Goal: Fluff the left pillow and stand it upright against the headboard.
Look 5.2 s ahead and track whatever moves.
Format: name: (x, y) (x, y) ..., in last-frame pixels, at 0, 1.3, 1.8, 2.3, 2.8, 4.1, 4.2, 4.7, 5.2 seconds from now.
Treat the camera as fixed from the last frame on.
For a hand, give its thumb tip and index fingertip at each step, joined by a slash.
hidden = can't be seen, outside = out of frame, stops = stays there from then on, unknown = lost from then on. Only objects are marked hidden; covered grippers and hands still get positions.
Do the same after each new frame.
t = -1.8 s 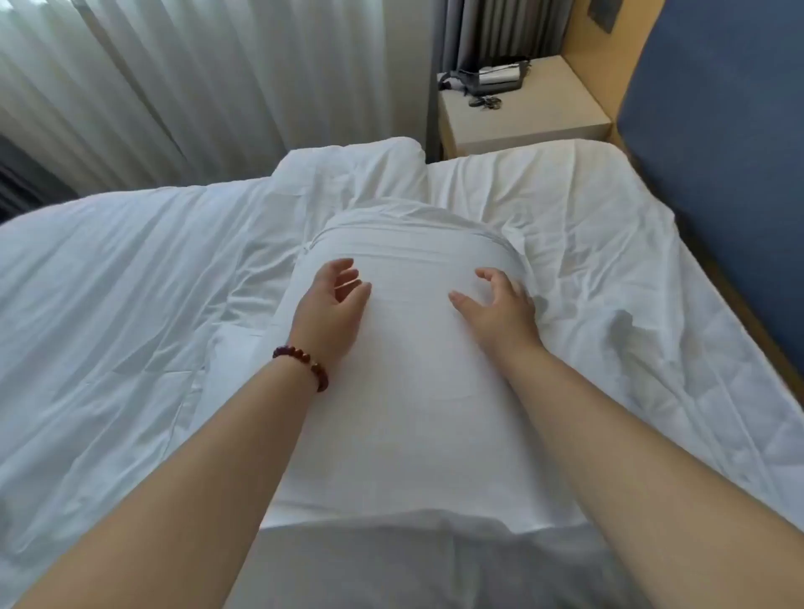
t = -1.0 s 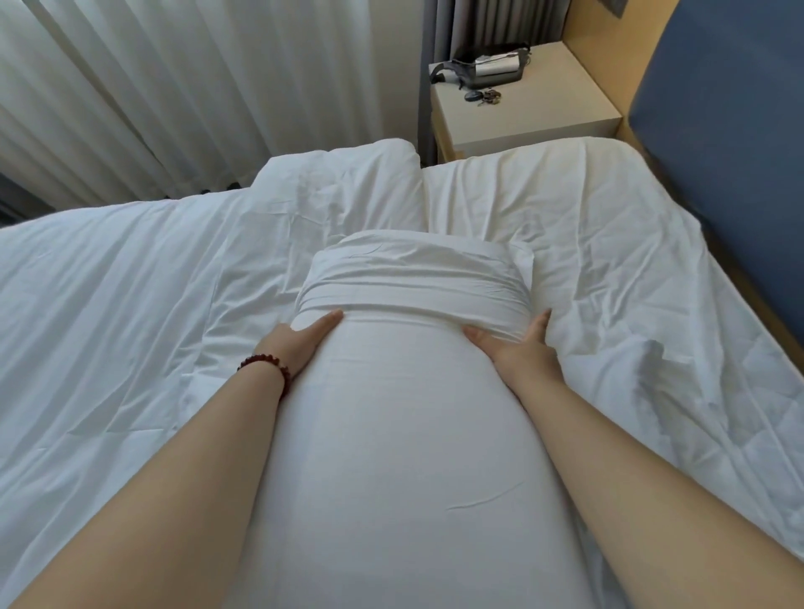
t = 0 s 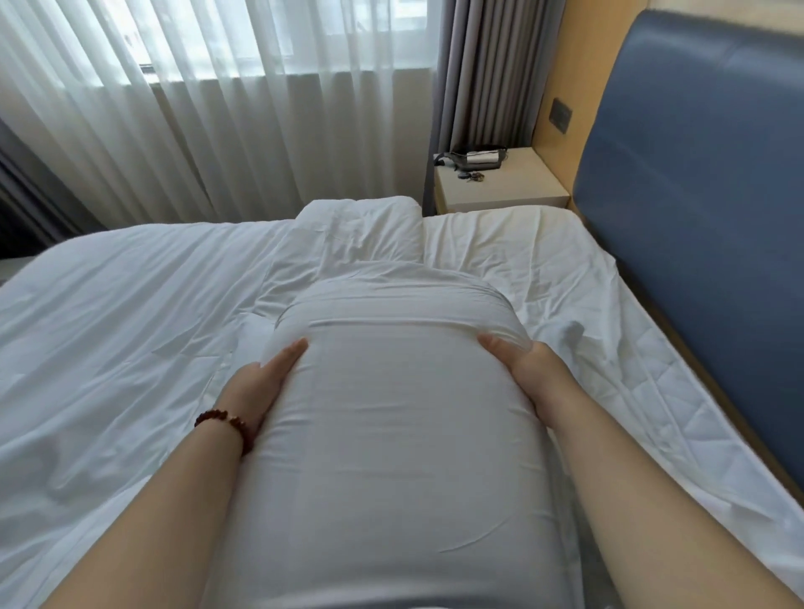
white pillow with flanged pillowcase: (396, 446) outside outside outside (794, 260) (527, 250) (522, 252) (515, 260) (511, 259)
left hand: (301, 337)/(279, 359) (583, 480)/(547, 491) (668, 391)/(606, 387) (702, 253)/(641, 271) (626, 135)/(592, 173) (524, 213)/(508, 198) (520, 223)/(507, 207) (509, 245)/(496, 234) (507, 246)/(497, 230)
right hand: (478, 333)/(496, 345) outside outside outside outside (549, 225)/(571, 220) (547, 229)/(568, 222) (531, 246)/(554, 239) (531, 242)/(557, 230)

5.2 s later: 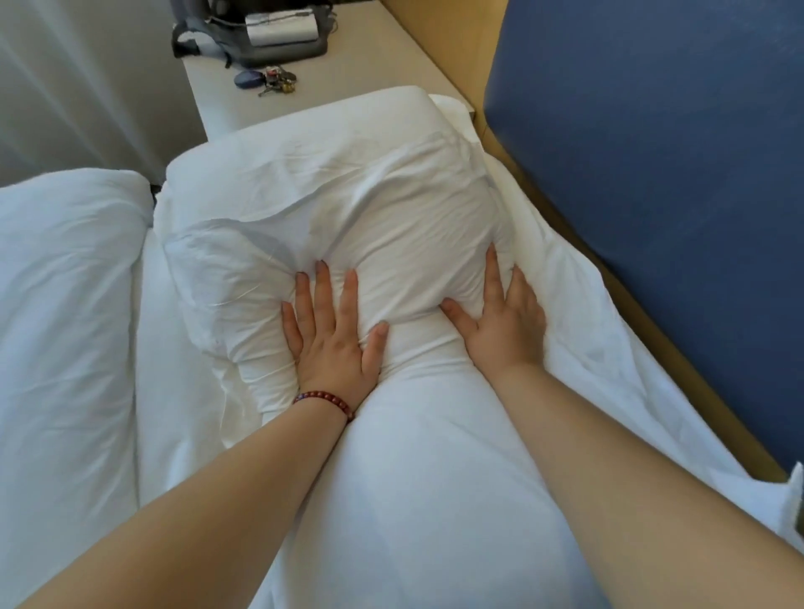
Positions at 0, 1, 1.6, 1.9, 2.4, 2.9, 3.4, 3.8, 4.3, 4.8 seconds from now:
white pillow with flanged pillowcase: (402, 352) (381, 489) hidden hidden hidden outside hidden hidden outside (687, 494)
left hand: (382, 318)/(347, 268) (300, 576)/(321, 583) unknown
right hand: (444, 297)/(497, 244) outside unknown

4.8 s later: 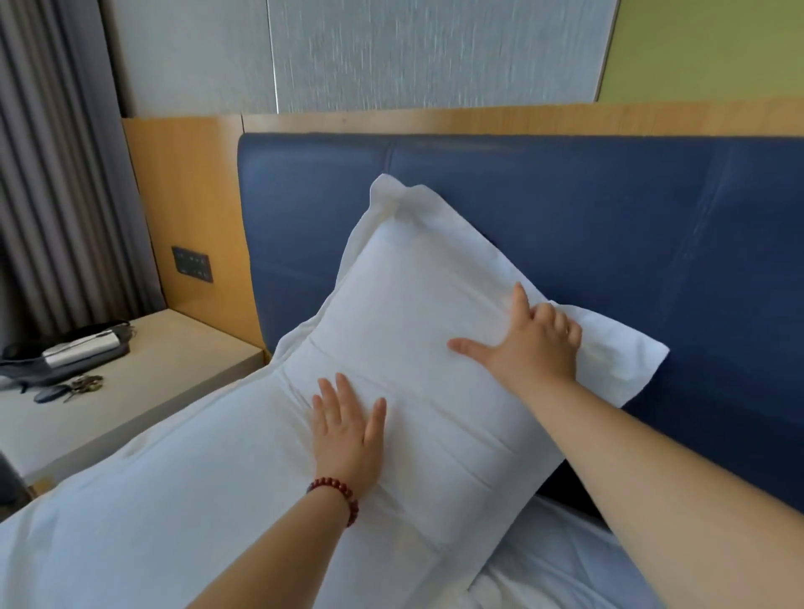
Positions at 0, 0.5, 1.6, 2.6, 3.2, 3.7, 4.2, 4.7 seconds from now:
white pillow with flanged pillowcase: (383, 471) (351, 463) (341, 443) (344, 446) (343, 450) (336, 465) (341, 476) (342, 492)
left hand: (376, 399)/(332, 374) (301, 388)/(333, 397) (395, 511)/(397, 466) (328, 437)/(325, 418) (322, 440)/(305, 418) outside outside outside
right hand: (451, 339)/(520, 290) (379, 324)/(417, 306) (408, 423)/(416, 372) (365, 424)/(357, 395) (359, 470)/(355, 433) (353, 580)/(378, 608) outside outside

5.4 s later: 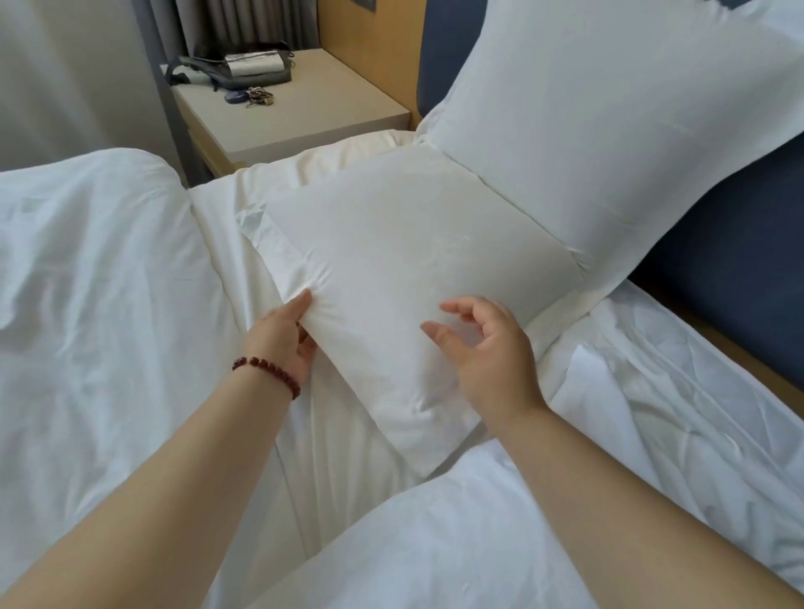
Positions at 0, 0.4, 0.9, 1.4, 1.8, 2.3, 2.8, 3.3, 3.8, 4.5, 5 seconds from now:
white pillow with flanged pillowcase: (496, 198) (500, 194) (503, 191) (505, 197) (525, 217) (525, 215) (517, 207) (470, 203) (467, 231) (501, 198) (505, 195)
left hand: (315, 295)/(315, 301) (358, 281)/(304, 266) (459, 178)/(403, 157) (446, 163)/(384, 167) (460, 188)/(400, 194) (384, 178)/(356, 199) (358, 199)/(352, 214) (336, 187)/(342, 210) (330, 192)/(327, 207) (355, 186)/(356, 200) (351, 191)/(353, 190)
right hand: (426, 324)/(439, 310) (507, 278)/(566, 272) (568, 219)/(599, 246) (571, 233)/(589, 253) (609, 267)/(643, 276) (507, 237)/(521, 218) (414, 188)/(419, 167) (362, 196)/(365, 186) (373, 174)/(383, 185) (429, 136)/(437, 138) (429, 106)/(442, 114)

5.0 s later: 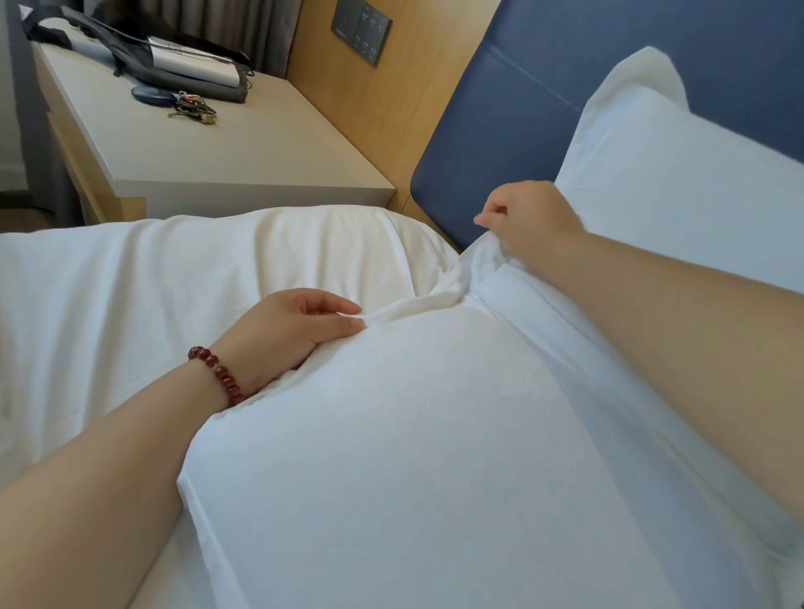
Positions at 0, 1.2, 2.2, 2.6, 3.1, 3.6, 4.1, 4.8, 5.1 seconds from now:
white pillow with flanged pillowcase: (622, 389) (649, 439) (608, 426) (659, 449) (696, 477) (735, 497) (770, 522) (707, 481) (658, 459)
left hand: (358, 318)/(358, 314) outside/(591, 438) outside/(717, 498) outside outside outside outside outside outside/(801, 161)
right hand: (480, 212)/(496, 227) outside/(684, 551) outside outside outside outside outside outside outside

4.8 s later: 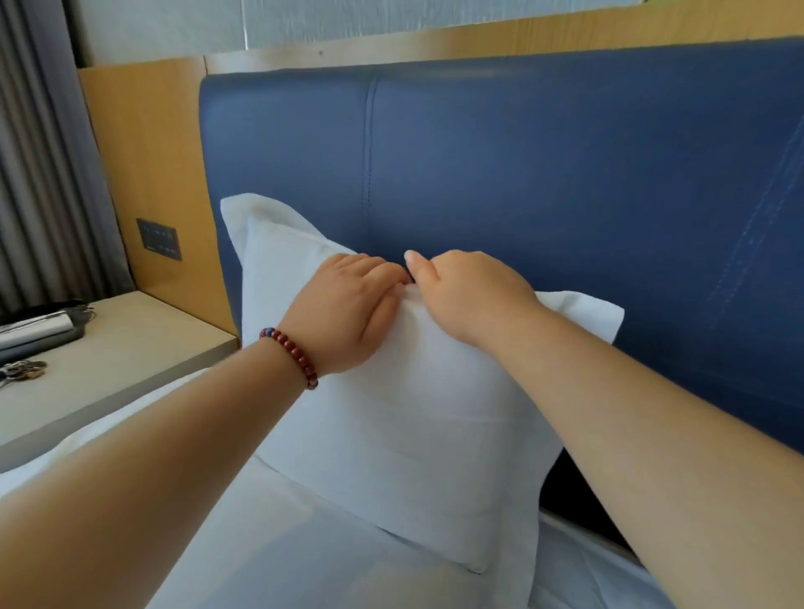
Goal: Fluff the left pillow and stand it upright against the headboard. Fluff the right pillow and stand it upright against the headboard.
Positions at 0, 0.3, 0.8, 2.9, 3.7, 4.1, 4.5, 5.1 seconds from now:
white pillow with flanged pillowcase: (358, 515) (345, 509) (336, 501) (357, 495) stops
left hand: (397, 282)/(401, 285) (345, 244)/(348, 253) (364, 223)/(369, 234) (333, 475)/(345, 472) outside outside outside unknown
right hand: (409, 248)/(432, 297) (434, 266)/(461, 310) (449, 271)/(479, 320) (457, 522)/(499, 450) outside outside outside unknown

